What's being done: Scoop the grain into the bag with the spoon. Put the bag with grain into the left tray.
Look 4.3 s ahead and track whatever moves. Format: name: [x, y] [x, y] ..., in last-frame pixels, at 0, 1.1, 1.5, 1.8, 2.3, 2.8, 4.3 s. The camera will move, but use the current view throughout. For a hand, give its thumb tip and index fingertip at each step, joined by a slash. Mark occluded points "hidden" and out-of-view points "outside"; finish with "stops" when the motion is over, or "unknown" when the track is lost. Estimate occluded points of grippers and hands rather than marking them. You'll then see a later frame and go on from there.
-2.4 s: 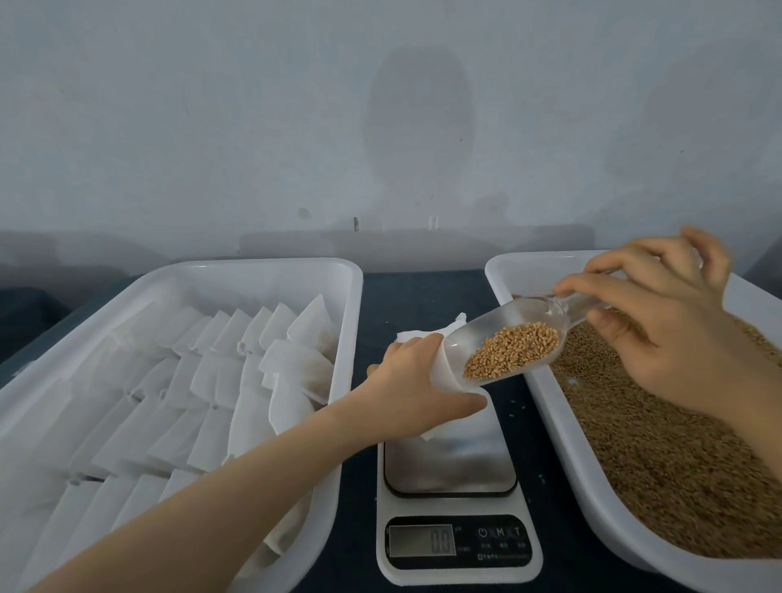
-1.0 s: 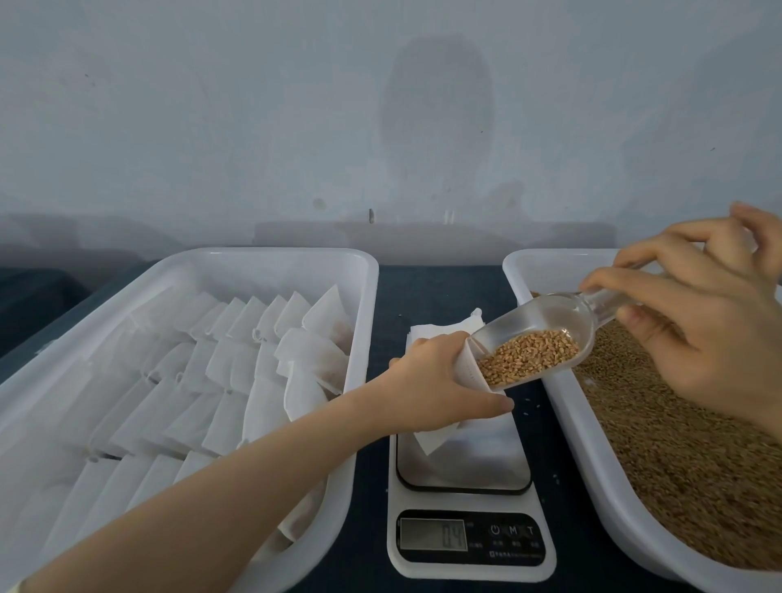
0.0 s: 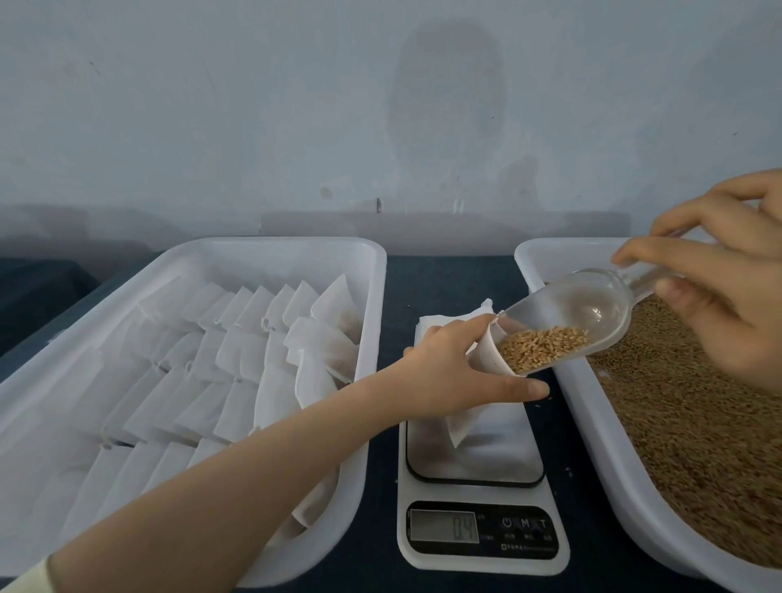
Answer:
clear plastic scoop: [584, 313] [577, 319] [571, 326] [571, 328] [572, 328] [568, 333] [644, 377]
left hand: [549, 387]/[529, 334] [545, 389]/[527, 340] [539, 402]/[502, 368] [539, 403]/[501, 367] [540, 402]/[502, 365] [532, 390]/[504, 360] [471, 296]/[475, 316]
right hand: [662, 272]/[622, 263] [656, 284]/[621, 270] [647, 292]/[615, 278] [645, 296]/[611, 282] [643, 298]/[611, 285] [628, 315]/[601, 300] [464, 383]/[487, 391]

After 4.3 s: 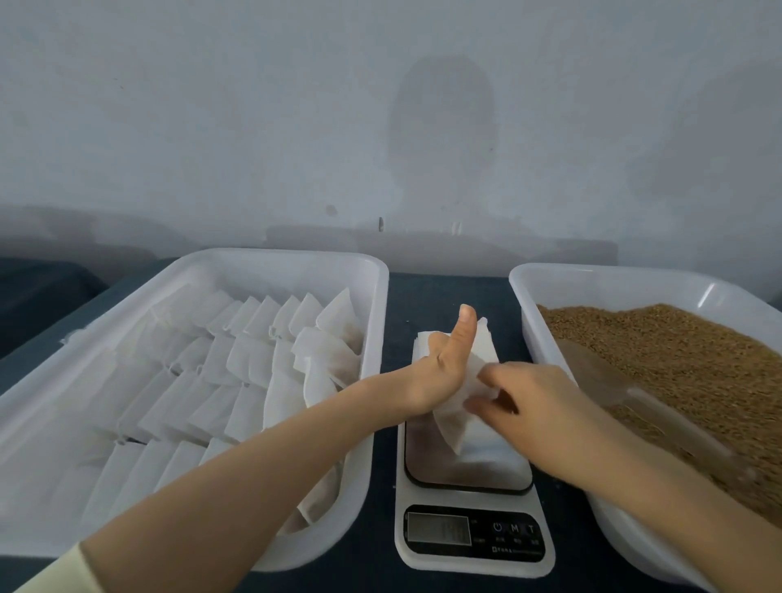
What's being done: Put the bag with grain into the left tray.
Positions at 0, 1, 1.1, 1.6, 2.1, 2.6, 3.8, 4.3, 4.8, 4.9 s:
clear plastic scoop: [623, 391] hidden hidden hidden hidden [622, 391] [577, 323] [559, 311] [583, 283] [633, 281]
white drawstring bag: [462, 403] [473, 392] stops
left hand: [470, 313]/[472, 333] [457, 374]/[447, 366] [458, 377]/[450, 367] [462, 386]/[459, 366] [456, 383]/[452, 371] [452, 382]/[453, 379] [468, 382]/[444, 373] stops
right hand: [462, 393]/[483, 400] [502, 368]/[490, 360] [499, 370]/[490, 362] [500, 371]/[489, 359] [510, 349]/[499, 344] [637, 413]/[656, 412] [644, 311]/[603, 290] [625, 278]/[582, 268] [691, 229]/[648, 221] [728, 277]/[707, 260]

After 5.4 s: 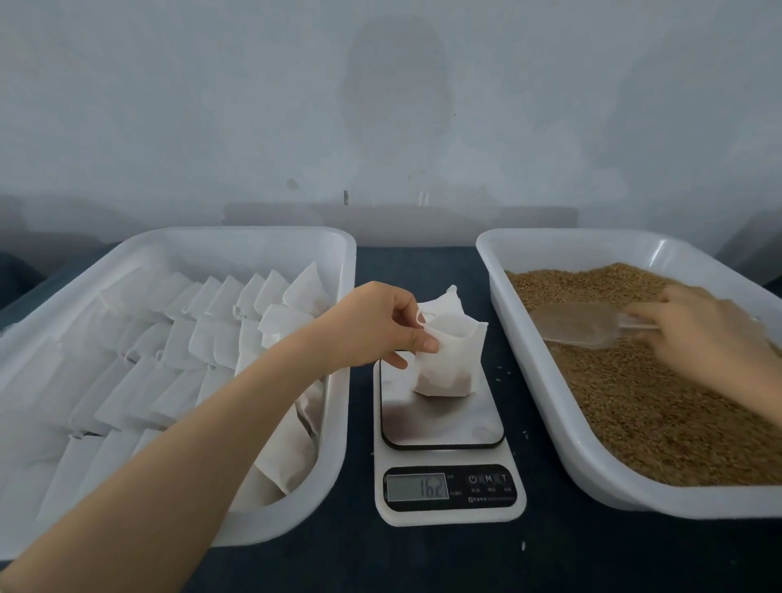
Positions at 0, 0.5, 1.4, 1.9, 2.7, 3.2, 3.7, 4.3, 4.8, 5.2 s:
clear plastic scoop: [593, 325] [606, 327] [566, 292] [521, 272] [576, 333] [581, 333] [588, 333] stops
white drawstring bag: [450, 357] [450, 357] [450, 357] [449, 359] [447, 357] [448, 355] [435, 364] stops
left hand: [434, 343]/[412, 338] [435, 343]/[414, 338] [440, 343]/[417, 338] [439, 346]/[419, 336] [438, 336]/[418, 332] [435, 328]/[421, 328] [434, 353]/[433, 348] [437, 360]/[432, 349] [437, 360]/[431, 348] [435, 347]/[426, 347]
right hand: [638, 335]/[613, 318] [646, 346]/[629, 321] [632, 284]/[596, 242] [586, 235]/[542, 224] [590, 344]/[611, 359] [452, 339]/[453, 319] [452, 345]/[452, 339] [455, 339]/[455, 336] [454, 338]/[457, 335] [460, 332]/[458, 333]

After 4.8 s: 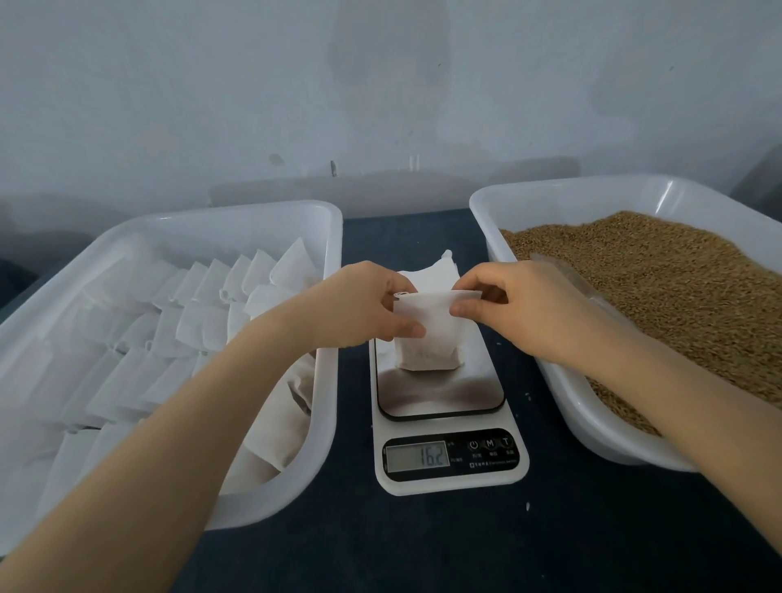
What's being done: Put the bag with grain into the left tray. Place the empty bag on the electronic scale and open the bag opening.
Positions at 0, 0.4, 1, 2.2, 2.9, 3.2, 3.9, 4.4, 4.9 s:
white drawstring bag: [431, 331] [431, 331] [438, 331] [438, 329] [334, 198] [296, 226] [302, 255] stops
white drawstring bag: [429, 278] [429, 278] [429, 278] [429, 278] [429, 278] [429, 278] [429, 278] [450, 280] [397, 224]
left hand: [429, 327]/[422, 316] [427, 314]/[417, 315] [430, 327]/[423, 311] [442, 338]/[439, 301] [339, 202]/[318, 221] [284, 235]/[285, 244] [419, 251]/[406, 252] [422, 285]/[420, 287] [369, 227]/[376, 226]
right hand: [445, 304]/[448, 299] [451, 296]/[449, 298] [443, 308]/[444, 300] [440, 322]/[440, 313] [470, 256]/[468, 239] [468, 252]/[464, 238] [487, 248]/[470, 245] [477, 256]/[452, 258] [477, 258]/[458, 256]

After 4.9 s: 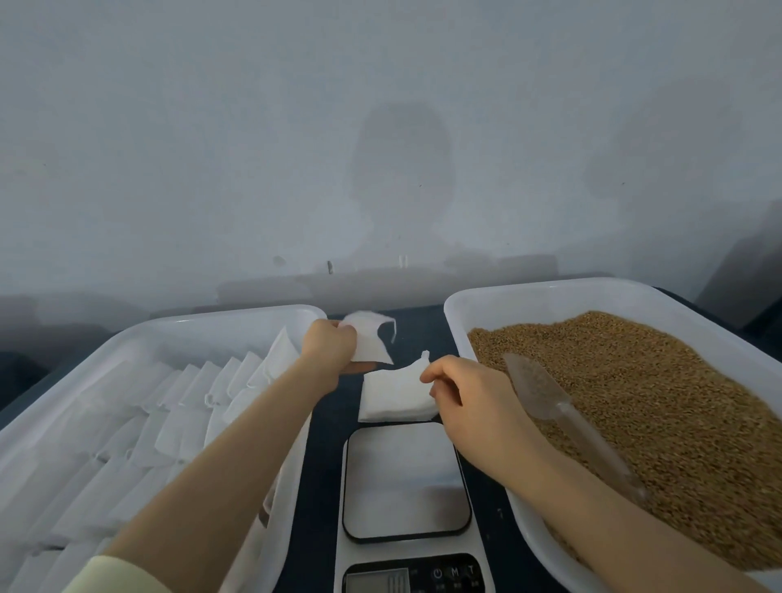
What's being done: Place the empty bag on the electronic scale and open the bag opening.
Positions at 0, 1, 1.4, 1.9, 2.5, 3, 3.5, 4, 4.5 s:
white drawstring bag: [367, 337] [408, 444] [414, 452] [363, 403] [388, 408] [379, 387] [389, 394] [391, 416] [392, 425]
left hand: [348, 333]/[356, 330] [395, 398]/[407, 403] [400, 429]/[403, 431] [410, 427]/[393, 428] [396, 401]/[387, 419] [412, 413]/[395, 431] [369, 364]/[363, 360] [442, 458]/[418, 335] [435, 446]/[421, 382]
right hand: [435, 372]/[420, 369] [422, 393]/[398, 352] [418, 379]/[418, 331] [383, 401]/[378, 410] [414, 390]/[407, 393] [414, 400]/[397, 412] [412, 377]/[408, 390] [410, 398]/[422, 428] [406, 401]/[389, 418]

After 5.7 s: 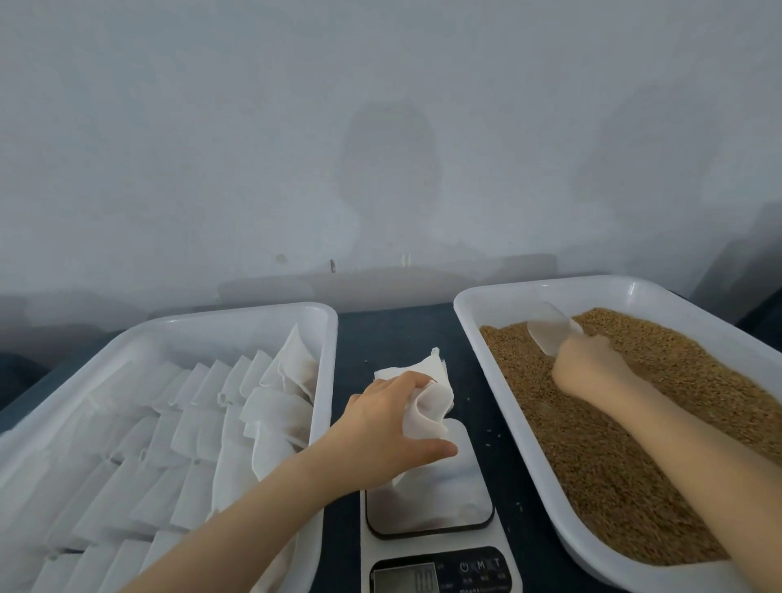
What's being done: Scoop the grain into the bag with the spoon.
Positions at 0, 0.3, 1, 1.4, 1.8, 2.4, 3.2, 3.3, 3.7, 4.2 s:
clear plastic scoop: [557, 336] [547, 340] [518, 354] [532, 333] [526, 333] [487, 310] [482, 348] [482, 352] [476, 367] [480, 367]
white drawstring bag: [422, 424] [422, 422] [422, 430] [421, 429] [421, 430] [406, 411] [405, 408] [405, 409] [410, 411] [410, 433]
left hand: [456, 446]/[434, 382] [455, 446]/[434, 382] [455, 450]/[437, 385] [455, 446]/[437, 383] [455, 444]/[440, 383] [443, 413]/[421, 365] [439, 409]/[417, 363] [441, 411]/[419, 364] [441, 420]/[425, 377] [458, 428]/[430, 399]
right hand: [568, 366]/[578, 360] [556, 359]/[576, 351] [512, 364]/[522, 379] [531, 350]/[541, 363] [531, 348]/[548, 365] [517, 324]/[526, 307] [524, 337]/[504, 314] [523, 339]/[503, 319] [515, 349]/[494, 331] [520, 349]/[498, 330]

